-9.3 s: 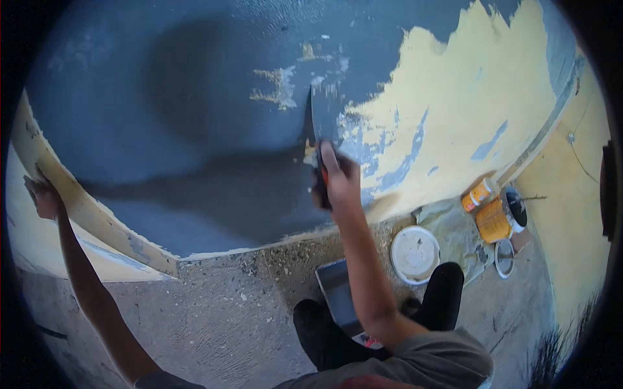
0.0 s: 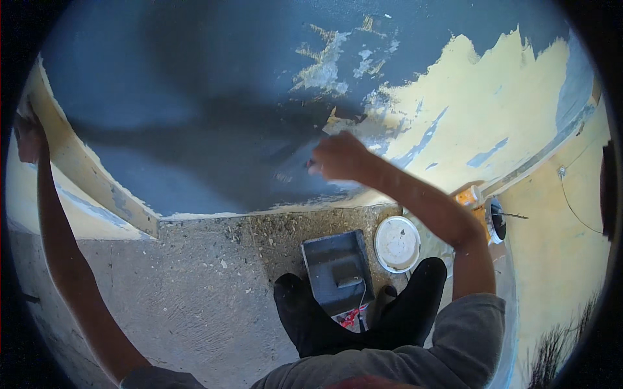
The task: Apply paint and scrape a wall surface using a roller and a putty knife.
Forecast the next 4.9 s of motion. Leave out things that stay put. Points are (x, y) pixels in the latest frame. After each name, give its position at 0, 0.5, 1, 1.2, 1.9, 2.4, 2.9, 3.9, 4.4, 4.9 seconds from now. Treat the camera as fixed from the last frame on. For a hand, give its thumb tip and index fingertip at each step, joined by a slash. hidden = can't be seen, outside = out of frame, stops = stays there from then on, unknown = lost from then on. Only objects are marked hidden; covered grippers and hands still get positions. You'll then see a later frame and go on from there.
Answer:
putty knife with black and red handle: (313, 163) (320, 123) (368, 183) (335, 181) (318, 162) (318, 163) (308, 161) (319, 186) (361, 124) (352, 138)
right hand: (323, 167)/(332, 160) (331, 133)/(337, 123) (368, 196)/(362, 200) (338, 188)/(328, 196) (320, 161)/(312, 180) (318, 171)/(307, 186) (308, 171)/(297, 187) (318, 192)/(306, 207) (361, 132)/(340, 145) (361, 132)/(343, 153)

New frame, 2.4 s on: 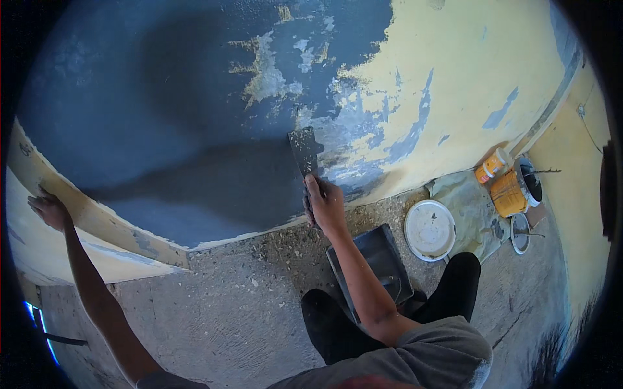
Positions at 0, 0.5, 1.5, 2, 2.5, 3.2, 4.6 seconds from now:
putty knife with black and red handle: (309, 170) (298, 171) (318, 192) (330, 119) (330, 136) (330, 192) (361, 195)
right hand: (310, 178)/(304, 196) (299, 181)/(293, 199) (317, 199)/(310, 216) (333, 128)/(316, 148) (338, 127)/(325, 154) (328, 198)/(321, 213) (367, 188)/(360, 206)

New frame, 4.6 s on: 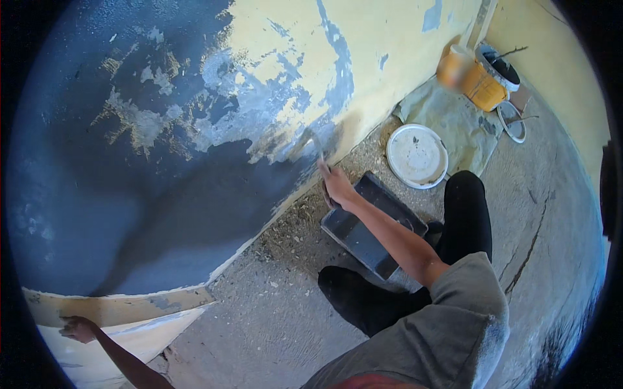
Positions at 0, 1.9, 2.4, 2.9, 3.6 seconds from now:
putty knife with black and red handle: (321, 160) (312, 75) (323, 132) (468, 106) (440, 172)
right hand: (323, 150)/(326, 172) (309, 92)/(319, 73) (322, 153)/(337, 136) (466, 131)/(474, 133) (443, 182)/(446, 175)

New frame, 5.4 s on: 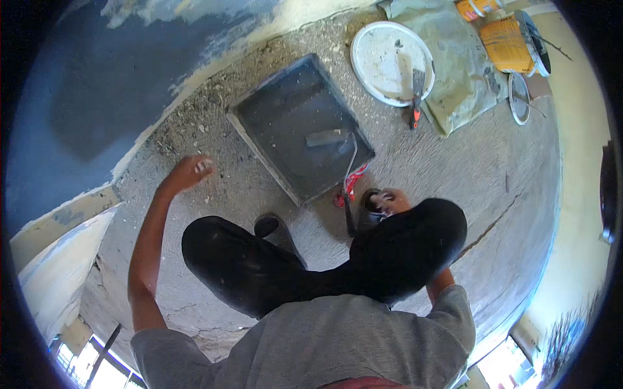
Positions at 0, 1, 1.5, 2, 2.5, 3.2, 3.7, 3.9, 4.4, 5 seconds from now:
paint roller: (328, 138) (281, 112) (308, 104) (334, 137) (333, 112) (331, 115) (325, 108) (326, 106) (326, 108) (329, 86)
dark gray paint tray: (301, 128) (304, 133) (312, 129) (314, 128) (316, 120) stops
left hand: (213, 171)/(211, 160) (277, 155)/(282, 142) (294, 149)/(295, 137) (299, 140)/(300, 132) (302, 254)/(314, 259) unknown
right hand: (376, 194)/(382, 195) (333, 168)/(336, 158) (360, 165)/(363, 155) (379, 199)/(381, 191) (377, 179)/(382, 168) (371, 186)/(375, 175) (367, 177)/(371, 167) (367, 174)/(371, 164) (368, 177)/(371, 167) (375, 165)/(381, 163)

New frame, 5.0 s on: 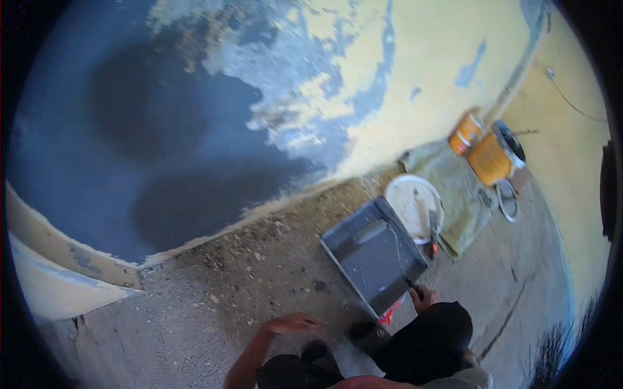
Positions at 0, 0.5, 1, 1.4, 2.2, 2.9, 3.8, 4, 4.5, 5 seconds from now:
paint roller: (371, 232) (250, 108) outside outside outside outside outside outside outside outside
left hand: (313, 328)/(321, 325) (136, 330)/(134, 324) (78, 296)/(61, 275) unknown
right hand: (411, 289)/(415, 287) (339, 186)/(341, 168) (235, 131)/(239, 117) (212, 145)/(228, 149) (209, 49)/(198, 96) (227, 96)/(244, 117) (239, 131)/(258, 151) (258, 62)/(274, 89) (243, 76)/(241, 113) (296, 79)/(307, 112)

